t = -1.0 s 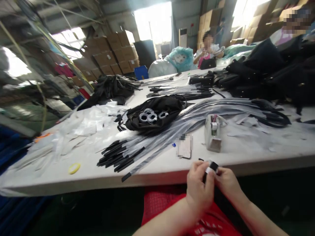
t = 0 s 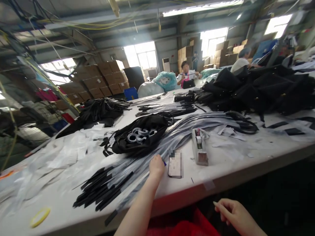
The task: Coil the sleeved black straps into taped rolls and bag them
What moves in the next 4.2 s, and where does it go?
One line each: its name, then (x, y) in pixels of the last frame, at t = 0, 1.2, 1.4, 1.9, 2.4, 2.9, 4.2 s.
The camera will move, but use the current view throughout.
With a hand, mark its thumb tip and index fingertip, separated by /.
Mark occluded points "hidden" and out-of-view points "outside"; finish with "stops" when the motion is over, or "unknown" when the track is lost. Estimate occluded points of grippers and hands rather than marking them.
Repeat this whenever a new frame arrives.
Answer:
sleeved black strap: (160, 156) (241, 186) outside (221, 215) (203, 190) (229, 187) (229, 200)
left hand: (162, 162)/(161, 160) (217, 221)/outside (237, 233)/outside (193, 216)/(188, 229) (180, 157)/(184, 155) (231, 202)/(235, 219) (219, 186)/(229, 214)

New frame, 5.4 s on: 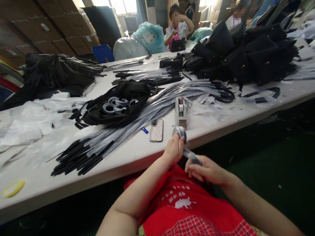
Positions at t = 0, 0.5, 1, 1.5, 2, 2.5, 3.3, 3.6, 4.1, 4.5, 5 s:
sleeved black strap: (181, 138) (186, 148) (190, 163) (187, 154) (188, 167) (184, 175) (183, 175) (183, 174) (185, 175) stops
white paper strip: hidden hidden hidden hidden hidden hidden hidden (193, 124) (195, 120) (198, 123) (202, 175)
left hand: (185, 136)/(185, 141) (179, 131)/(189, 146) (186, 146)/(184, 144) (177, 142)/(184, 144) (182, 148)/(190, 156) (186, 160)/(185, 165) (186, 160)/(185, 167) (185, 160)/(186, 166) (186, 159)/(187, 167) (180, 156)/(188, 167) (181, 157)/(190, 168)
right hand: (188, 165)/(187, 171) (194, 142)/(187, 153) (188, 160)/(190, 161) (188, 152)/(184, 150) (189, 162)/(188, 168) (186, 155)/(189, 164) (200, 118)/(199, 120) (198, 125)/(197, 126) (200, 121)/(200, 122) (208, 123)/(204, 126) (197, 175)/(193, 176)

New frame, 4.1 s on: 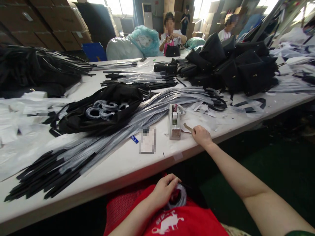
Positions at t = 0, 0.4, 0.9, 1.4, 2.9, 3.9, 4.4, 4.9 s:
sleeved black strap: (177, 195) (176, 197) (177, 198) (175, 201) (180, 199) (170, 201) (169, 179) (161, 169)
white paper strip: (189, 128) (192, 134) (196, 197) (188, 199) (180, 186) (175, 186) (168, 178) (161, 169)
left hand: (179, 176)/(180, 183) (172, 172)/(181, 183) (174, 173)/(183, 186) (174, 175)/(183, 187) (180, 189)/(181, 196) (174, 187)/(177, 190) (170, 182)/(168, 175) (164, 172)/(162, 166)
right hand: (194, 129)/(193, 131) (203, 135)/(199, 137) (191, 197)/(187, 198) (185, 199)/(179, 198) (179, 183)/(179, 186) (184, 198)/(172, 187) (177, 122)/(176, 126) (175, 136)/(176, 140)

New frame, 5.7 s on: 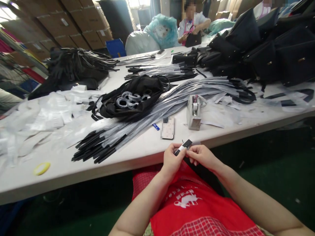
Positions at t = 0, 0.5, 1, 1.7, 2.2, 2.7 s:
sleeved black strap: (183, 148) (191, 151) (125, 87) (138, 86) stops
sleeved black strap: hidden hidden hidden (142, 119) (217, 153) (233, 145)
white paper strip: (183, 149) (191, 154) (131, 85) hidden hidden hidden
right hand: (184, 152)/(188, 158) (185, 153)/(187, 158) (184, 153)/(187, 161) (190, 159)/(193, 165) (239, 110)/(211, 112) unknown

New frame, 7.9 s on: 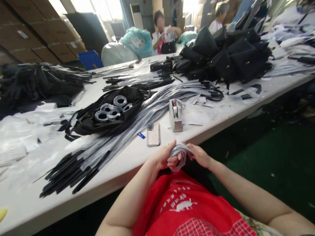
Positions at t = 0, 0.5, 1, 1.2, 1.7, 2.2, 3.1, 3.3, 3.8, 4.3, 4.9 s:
sleeved black strap: (179, 156) (180, 158) (182, 159) (188, 168) (184, 183) (184, 182) (184, 181) (185, 182) (191, 182) stops
white paper strip: hidden hidden hidden hidden hidden (193, 119) (196, 181) (190, 175) (190, 174) (186, 172) (187, 173)

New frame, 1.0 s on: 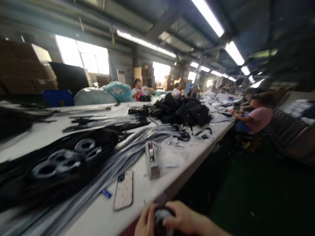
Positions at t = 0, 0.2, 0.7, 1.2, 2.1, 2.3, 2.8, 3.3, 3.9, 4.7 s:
sleeved black strap: (162, 218) (170, 230) outside outside outside outside outside outside outside outside
white paper strip: hidden hidden hidden (170, 159) outside outside outside outside stops
left hand: (161, 205)/(161, 206) (162, 208)/(167, 213) (167, 230)/outside (158, 224)/outside (159, 223)/outside (162, 229)/outside outside outside outside outside
right hand: (164, 218)/(165, 214) (170, 229)/(168, 226) (168, 225)/(166, 228) (175, 164)/(173, 164) outside outside (164, 230)/(165, 229) (168, 229)/outside outside outside

